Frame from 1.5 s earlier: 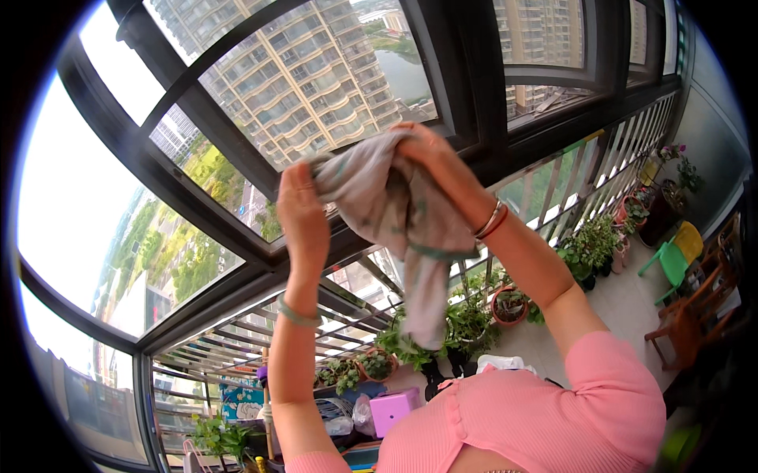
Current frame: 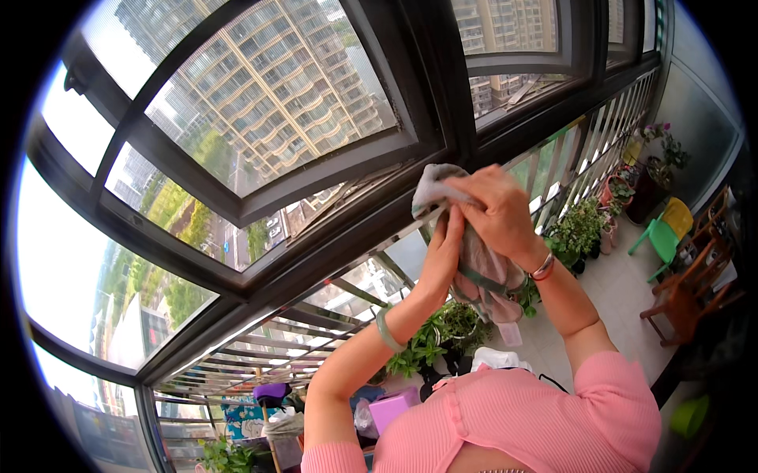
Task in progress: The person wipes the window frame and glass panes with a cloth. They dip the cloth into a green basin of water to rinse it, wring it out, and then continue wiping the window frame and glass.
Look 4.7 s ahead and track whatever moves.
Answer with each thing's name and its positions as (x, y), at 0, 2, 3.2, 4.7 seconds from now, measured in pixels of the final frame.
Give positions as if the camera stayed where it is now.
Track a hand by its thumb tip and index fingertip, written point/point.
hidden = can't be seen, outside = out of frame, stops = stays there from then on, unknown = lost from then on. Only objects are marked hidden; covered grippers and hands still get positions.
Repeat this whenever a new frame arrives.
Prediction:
grey cloth with green trim: (474, 248) (457, 225) (471, 257) (446, 276)
left hand: (454, 209)/(453, 204) (446, 191)/(448, 175) (463, 220)/(459, 207) (434, 247)/(434, 231)
right hand: (461, 197)/(454, 181) (446, 135)/(431, 97) (453, 172)/(436, 145) (399, 206)/(382, 190)

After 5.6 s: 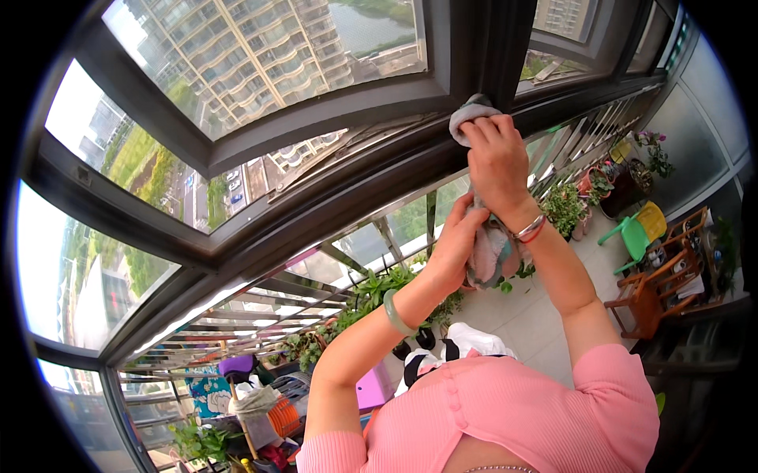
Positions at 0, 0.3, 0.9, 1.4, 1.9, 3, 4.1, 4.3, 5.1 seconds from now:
grey cloth with green trim: (489, 240) (418, 289) (405, 294) (364, 312) (323, 326) (334, 302) (307, 300) (334, 303) (331, 307)
left hand: (486, 208)/(479, 194) (393, 246)/(412, 241) (383, 258)/(391, 239) (330, 279)/(344, 262) (287, 301)/(298, 282) (282, 276)/(289, 251) (276, 278)/(275, 258) (291, 280)/(292, 258) (289, 283)/(289, 263)
right hand: (476, 145)/(464, 125) (352, 198)/(344, 185) (341, 213)/(318, 198) (281, 244)/(268, 230) (239, 268)/(222, 255) (232, 254)/(209, 248) (213, 234)/(184, 224) (244, 250)/(222, 245) (242, 252)/(228, 247)

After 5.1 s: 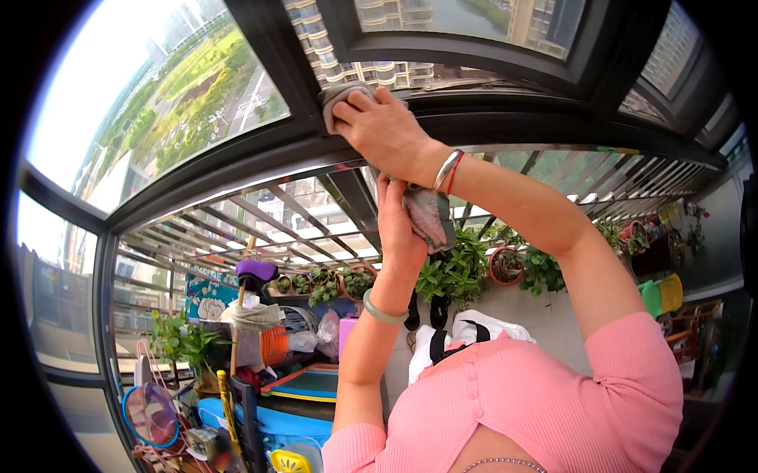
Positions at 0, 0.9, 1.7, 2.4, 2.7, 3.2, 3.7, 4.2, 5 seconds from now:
grey cloth with green trim: (426, 213) (497, 220) (556, 224) (593, 160) (567, 211) (567, 201) (593, 138) (620, 97) (580, 154)
left hand: (398, 174)/(402, 158) (479, 182)/(483, 175) (546, 197)/(541, 190) (592, 139)/(583, 119) (568, 192)/(558, 177) (571, 176)/(562, 159) (599, 108)/(590, 92) (626, 61)/(616, 45) (580, 136)/(566, 118)
right hand: (359, 131)/(344, 122) (448, 126)/(438, 114) (554, 135)/(550, 106) (602, 70)/(616, 42) (575, 134)/(581, 108) (572, 119)/(585, 89) (590, 43)/(601, 11) outside (575, 70)/(567, 56)

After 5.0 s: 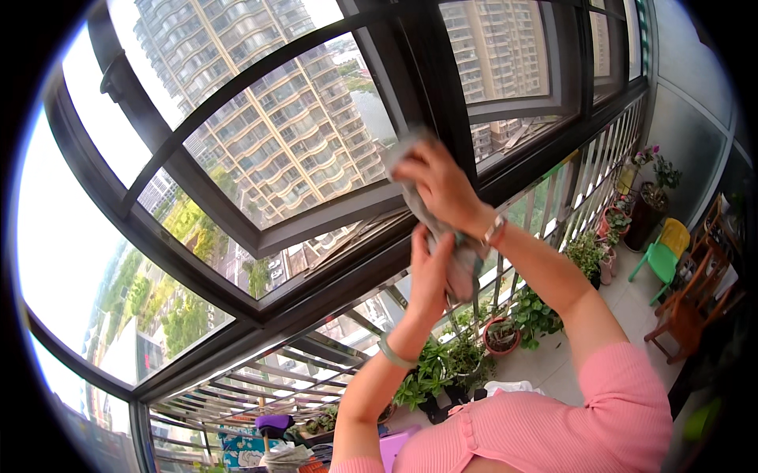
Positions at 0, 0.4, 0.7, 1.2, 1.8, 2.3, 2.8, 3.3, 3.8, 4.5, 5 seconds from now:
grey cloth with green trim: (456, 248) (402, 194) (444, 282) (390, 237) (337, 238) (291, 245) (358, 311) (362, 321) (377, 231) (424, 251) (415, 289)
left hand: (447, 233)/(436, 218) (385, 183)/(367, 162) (431, 267)/(421, 257) (366, 217)/(347, 206) (305, 219)/(294, 204) (264, 238)/(247, 220) (328, 298)/(322, 286) (323, 313)/(318, 305) (351, 217)/(338, 198) (411, 228)/(395, 216) (390, 270)/(373, 264)
right hand: (415, 176)/(398, 172) (331, 115)/(305, 102) (391, 238)/(377, 241) (315, 178)/(297, 180) (260, 175)/(238, 174) (204, 189)/(180, 188) (282, 274)/(268, 283) (295, 304)/(284, 307) (306, 163)/(284, 162) (365, 183)/(345, 183) (341, 257)/(329, 254)

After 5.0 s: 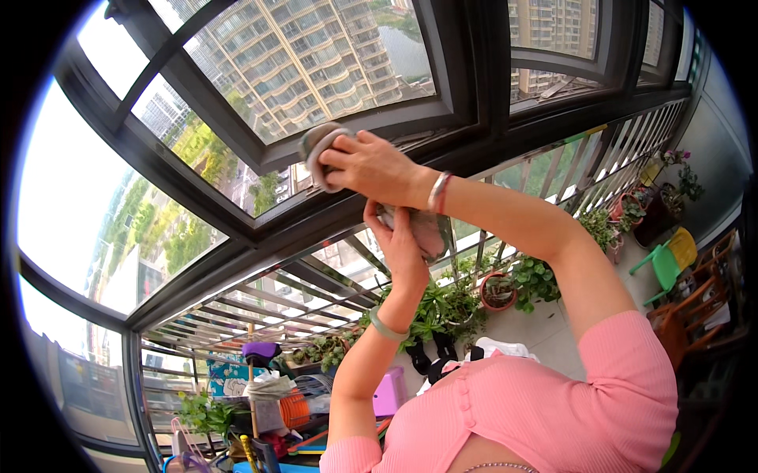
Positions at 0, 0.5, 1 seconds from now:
grey cloth with green trim: (420, 225) (454, 223) (483, 219)
left hand: (397, 200)/(379, 193) (436, 205)/(418, 187) (477, 199)/(468, 181)
right hand: (345, 181)/(333, 176) (393, 150)/(380, 142) (455, 145)/(449, 144)

